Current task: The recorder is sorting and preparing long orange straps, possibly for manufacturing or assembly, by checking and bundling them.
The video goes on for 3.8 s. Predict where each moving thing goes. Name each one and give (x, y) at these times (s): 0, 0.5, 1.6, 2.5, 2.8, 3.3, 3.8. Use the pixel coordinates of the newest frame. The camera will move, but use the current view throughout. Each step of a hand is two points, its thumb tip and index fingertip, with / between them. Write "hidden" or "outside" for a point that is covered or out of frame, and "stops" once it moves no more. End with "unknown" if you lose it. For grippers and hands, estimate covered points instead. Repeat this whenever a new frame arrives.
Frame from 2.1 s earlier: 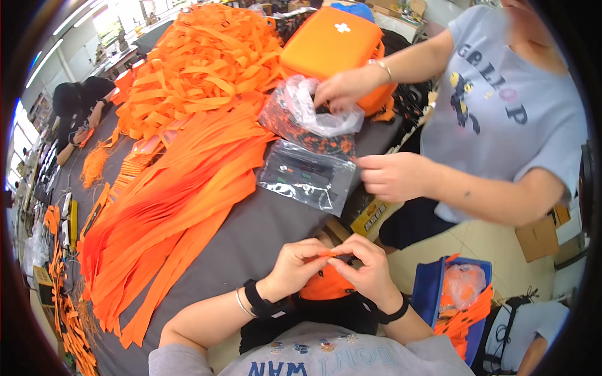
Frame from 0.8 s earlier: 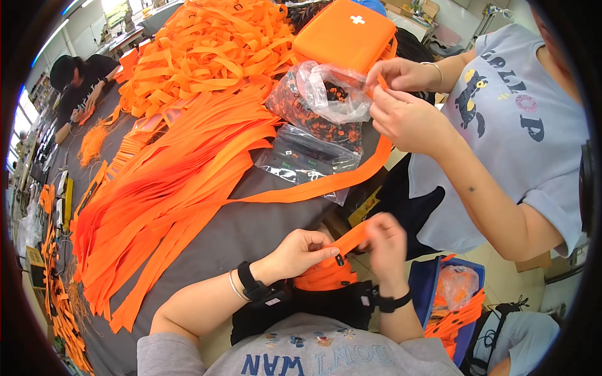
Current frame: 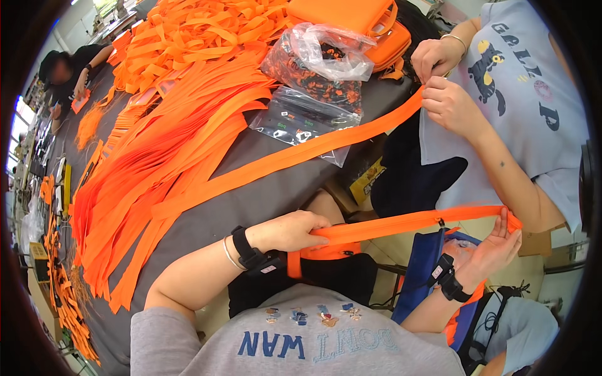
orange zipper strap: (395, 225) (394, 238) (327, 238) stops
orange zipper strap: hidden hidden hidden (201, 163) (210, 194) (194, 191) (199, 195)
left hand: (326, 240)/(326, 236) (342, 246)/(348, 221) (310, 204)/(309, 192) (236, 91)/(247, 91) (305, 143)/(313, 138) (289, 134)/(291, 130) (301, 153)/(299, 146)
right hand: (520, 230)/(517, 222) (522, 260)/(518, 246) (379, 228)/(382, 216) (304, 113)/(293, 114) (316, 116)/(308, 109) (290, 157)/(293, 148) (313, 148)/(313, 145)

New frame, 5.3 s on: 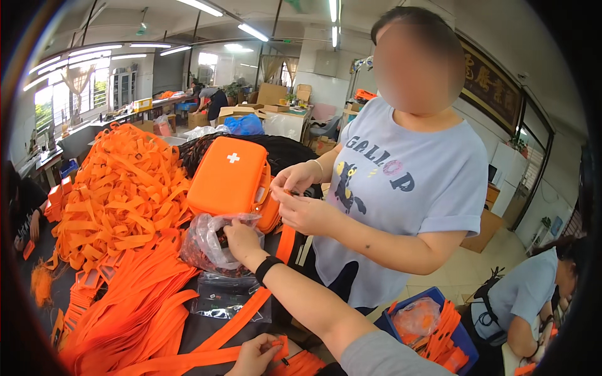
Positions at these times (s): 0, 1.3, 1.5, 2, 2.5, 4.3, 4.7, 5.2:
zipper slider with black pull: hidden (271, 327) (271, 331) (275, 331) (285, 331) (290, 338) (287, 336) (280, 333)
left hand: (277, 346)/(279, 343) (263, 337)/(264, 331) (268, 336)/(270, 330) (269, 338)/(273, 332) (272, 340)/(277, 334) (279, 345)/(280, 335) (280, 344)/(281, 334) (272, 342)/(272, 331)
right hand: (230, 234)/(228, 235) (277, 328)/(271, 321) (279, 334)/(273, 330) (281, 334)/(279, 327) (290, 337)/(287, 329) (387, 300)/(407, 285) (440, 236)/(466, 217) (282, 347)/(282, 342)

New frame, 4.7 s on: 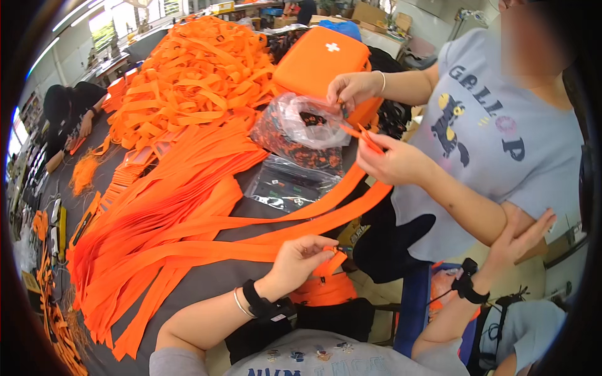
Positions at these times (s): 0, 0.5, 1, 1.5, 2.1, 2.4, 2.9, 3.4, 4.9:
orange zipper strap: (226, 251) (230, 250) (232, 248) (235, 247) (238, 248) (237, 248) (236, 248) (235, 248) (242, 249)
zipper slider with black pull: (341, 249) (336, 243) (338, 246) (342, 251) (335, 257) (334, 260) (333, 260) (335, 260) (342, 263)
left hand: (331, 255)/(336, 245) (324, 250)/(329, 238) (324, 249)/(332, 238) (332, 258)/(341, 238) (324, 261)/(332, 255) (328, 261)/(334, 256) (329, 263)/(332, 258) (328, 262)/(331, 257) (332, 268)/(336, 263)
right hand: (524, 210)/(550, 206) (332, 260)/(334, 254) (335, 251)/(334, 251) (339, 256)/(341, 251) (335, 266)/(340, 254) (334, 267)/(338, 256) (334, 265)/(339, 256) (334, 265)/(339, 256) (340, 269)/(344, 261)

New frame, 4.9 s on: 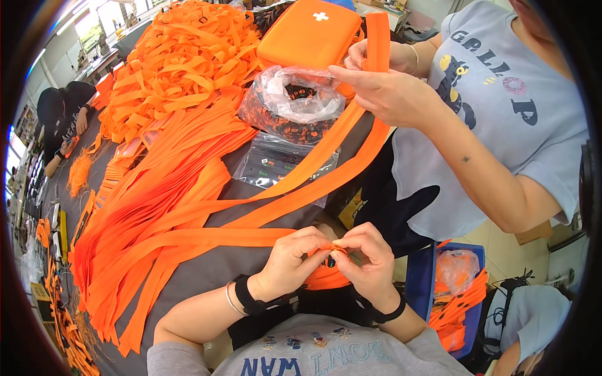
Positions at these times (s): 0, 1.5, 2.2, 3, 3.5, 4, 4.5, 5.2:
zipper slider with black pull: (337, 247) (328, 247) (334, 240) (342, 235) (342, 238) (340, 243) stops
left hand: (327, 252)/(330, 247) (324, 251)/(329, 243) (327, 238)/(329, 232) (330, 248)/(334, 244) (332, 251)/(333, 245) (333, 250)/(331, 248) stops
right hand: (334, 254)/(338, 245) (330, 253)/(334, 243) (335, 246)/(333, 229) (340, 243)/(347, 234) (344, 245)/(347, 235) (344, 250)/(345, 241) (344, 253)/(344, 246) (345, 247)/(342, 241)

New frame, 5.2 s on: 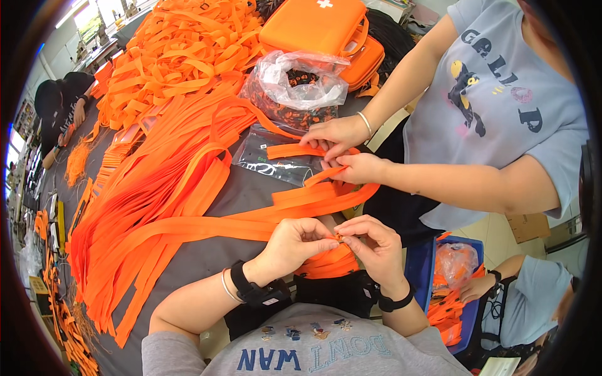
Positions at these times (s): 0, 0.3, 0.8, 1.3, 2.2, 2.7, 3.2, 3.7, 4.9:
zipper slider with black pull: (339, 237) (342, 234) (340, 238) (337, 238) (336, 221) (323, 209) (326, 211) (337, 226) (327, 243)
left hand: (333, 242)/(333, 241) (334, 238)/(335, 237) (331, 243)/(332, 241) (330, 242)/(331, 239) (332, 246)/(337, 237) (322, 224)/(325, 213) (321, 229)/(326, 215) (324, 240)/(334, 226) (321, 246)/(330, 238)
right hand: (346, 239)/(342, 233) (350, 236)/(348, 228) (346, 240)/(345, 232) (344, 241)/(342, 234) (337, 229)/(346, 214) (332, 232)/(331, 232) (335, 233)/(338, 236) (335, 239)/(336, 237) (329, 249)/(336, 238)

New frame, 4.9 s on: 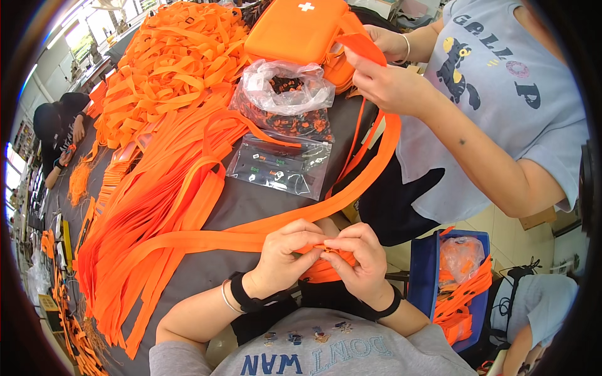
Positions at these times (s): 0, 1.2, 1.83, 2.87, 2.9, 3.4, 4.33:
orange zipper strap: (224, 241) (221, 241) (198, 244) (216, 246) (216, 245) (216, 244) (223, 241)
zipper slider with black pull: (322, 247) (323, 246) (330, 241) (320, 259) (319, 260) (319, 253) (324, 250)
right hand: (325, 253)/(330, 242) (323, 252)/(328, 240) (327, 248)/(332, 240) (329, 242)/(329, 236) (328, 243)/(328, 236) (322, 239)/(321, 229) (324, 241)/(323, 232)

